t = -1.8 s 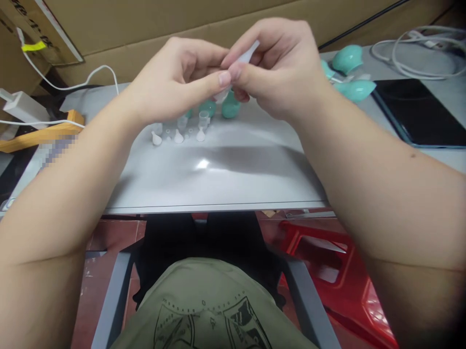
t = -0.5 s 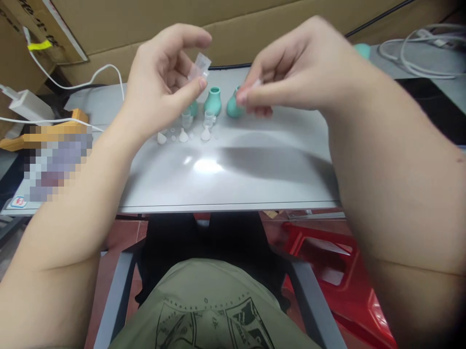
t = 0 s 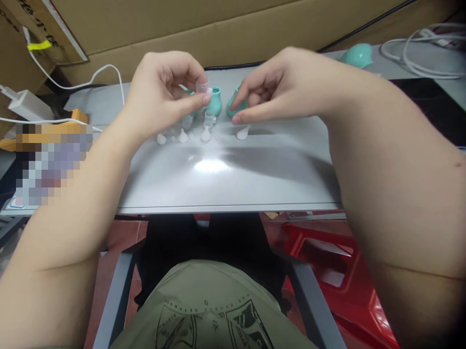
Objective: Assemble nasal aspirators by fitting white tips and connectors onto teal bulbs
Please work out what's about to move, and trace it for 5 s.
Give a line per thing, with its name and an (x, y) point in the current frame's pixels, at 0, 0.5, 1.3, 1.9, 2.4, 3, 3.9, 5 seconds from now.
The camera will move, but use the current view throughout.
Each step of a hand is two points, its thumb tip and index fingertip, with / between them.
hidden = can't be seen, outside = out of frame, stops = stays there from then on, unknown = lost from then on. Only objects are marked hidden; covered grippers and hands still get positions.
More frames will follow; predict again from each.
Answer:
clear plastic connector: (203, 91) (216, 93) (218, 99) (216, 101) (215, 102) (214, 104) (218, 109) (240, 113)
left hand: (221, 105)/(205, 95) (237, 104)/(214, 103) (242, 102)/(219, 101) (244, 114)/(213, 102) (243, 108)/(213, 101) (225, 106)/(212, 108) (228, 106)/(216, 111) (230, 118)/(233, 127)
right hand: (228, 129)/(233, 117) (210, 101)/(224, 97) (225, 95)/(230, 98) (216, 101)/(230, 97) (219, 94)/(228, 99) (231, 97)/(232, 104) (220, 91)/(234, 111) (254, 86)/(246, 94)

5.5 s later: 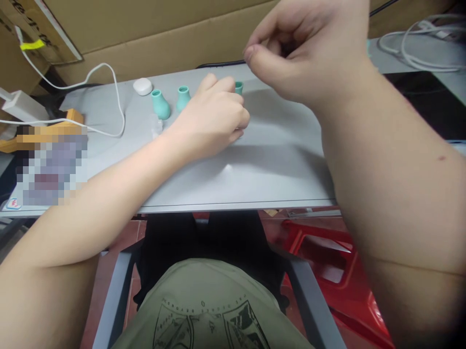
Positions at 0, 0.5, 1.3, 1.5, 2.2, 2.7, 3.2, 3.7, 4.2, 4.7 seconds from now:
white cone-shaped nozzle tip: (225, 111) (210, 83) (211, 101) (212, 102) (203, 81) (208, 77) (210, 78) (206, 76) (208, 78) (212, 69)
left hand: (232, 124)/(232, 137) (236, 172)/(242, 123) (196, 111)/(196, 108) (198, 110)/(193, 109) (193, 97)/(190, 105) (203, 99)/(190, 104) (191, 101)/(184, 98) (192, 100)/(188, 102) (194, 99)/(193, 102) (207, 86)/(195, 99)
right hand: (251, 48)/(246, 63) (208, 88)/(200, 80) (211, 102)/(211, 101) (214, 101)/(213, 101) (190, 76)/(211, 85) (207, 64)/(219, 66) (210, 64)/(212, 70) (208, 61)/(212, 69) (210, 63)/(216, 66) (222, 63)/(217, 61)

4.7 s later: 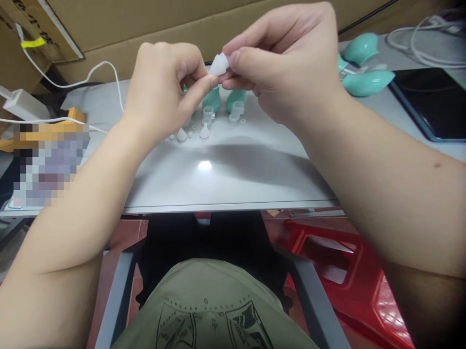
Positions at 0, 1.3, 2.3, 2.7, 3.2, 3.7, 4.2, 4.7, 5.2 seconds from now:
white cone-shaped nozzle tip: (219, 65) (232, 129) stops
white cone-shaped nozzle tip: (159, 139) (159, 139) (159, 139) (159, 139) (159, 139) (159, 139) (158, 137) (157, 136) (162, 86)
left hand: (213, 83)/(200, 97) (219, 123)/(223, 133) (116, 23)/(129, 47) (152, 61)/(148, 75) (158, 86)/(151, 92) (144, 127)/(149, 121) (155, 136)/(155, 136) (152, 139)/(144, 136) (162, 95)/(140, 97)
right hand: (228, 59)/(224, 56) (255, 126)/(249, 127) (249, 36)/(288, 43) (233, 61)/(258, 67) (219, 74)/(242, 78) (167, 124)/(171, 133) (174, 135)/(179, 145) (170, 127)/(168, 136) (171, 89)/(172, 80)

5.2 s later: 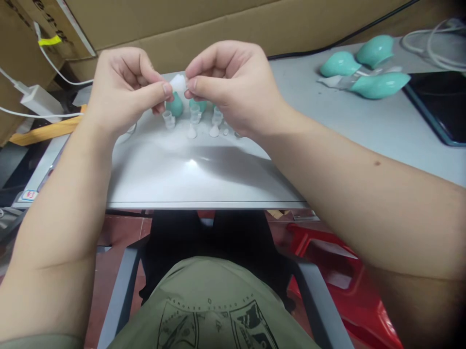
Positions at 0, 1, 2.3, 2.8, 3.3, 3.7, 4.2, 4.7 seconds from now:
white cone-shaped nozzle tip: (178, 83) (183, 83) (184, 81) (185, 81) (186, 77) (187, 83) (186, 89) (188, 90)
left hand: (179, 91)/(156, 94) (184, 97)/(187, 78) (183, 92)/(196, 85) (184, 93)/(195, 88) (183, 89)/(192, 81) (182, 92)/(198, 84) (186, 105)/(195, 99) (181, 107)/(184, 101)
right hand: (187, 86)/(190, 77) (187, 77)/(190, 75) (175, 81)/(192, 79) (193, 73)/(195, 78) (198, 70)/(196, 80) (181, 82)/(192, 72) (182, 90)/(192, 86) (180, 87)/(195, 87)

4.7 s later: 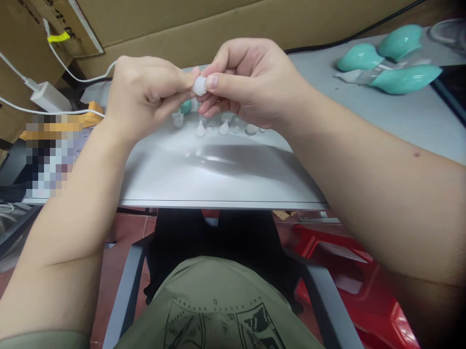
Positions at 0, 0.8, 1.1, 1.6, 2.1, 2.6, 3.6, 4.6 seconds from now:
white cone-shaped nozzle tip: (200, 85) (201, 74) (201, 77) (202, 78) (201, 69) (202, 73) (177, 102) (177, 135)
left hand: (195, 102)/(196, 96) (192, 72)/(191, 91) (190, 80)/(189, 87) (189, 80)/(188, 90) (199, 73)/(198, 87) (206, 77)/(203, 91) (181, 101)/(175, 107) (176, 123)/(176, 118)
right hand: (193, 81)/(209, 81) (193, 65)/(214, 81) (186, 74)/(210, 85) (200, 80)/(209, 91) (195, 54)/(202, 58) (196, 64)/(209, 67) (190, 104)/(194, 110) (190, 125)/(190, 129)

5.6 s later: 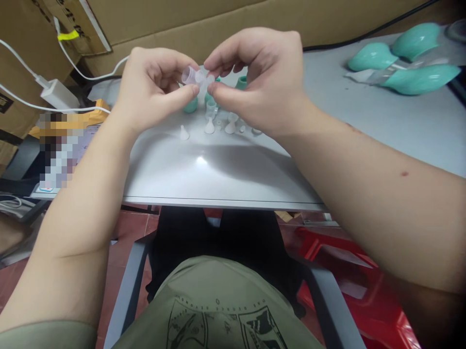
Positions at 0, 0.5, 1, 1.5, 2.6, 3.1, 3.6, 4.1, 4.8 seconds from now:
left hand: (223, 87)/(203, 84) (217, 103)/(212, 85) (210, 105)/(212, 81) (206, 112)/(207, 78) (206, 109)/(210, 79) (206, 104)/(211, 66) (201, 105)/(212, 71) (206, 113)/(217, 81) (205, 98)/(214, 84)
right hand: (203, 84)/(205, 80) (197, 85)/(200, 83) (187, 87)/(199, 80) (194, 81)/(202, 71) (196, 72)/(207, 69) (192, 80)/(218, 72) (206, 70)/(214, 69) (193, 70)/(225, 75) (199, 90)/(224, 77)

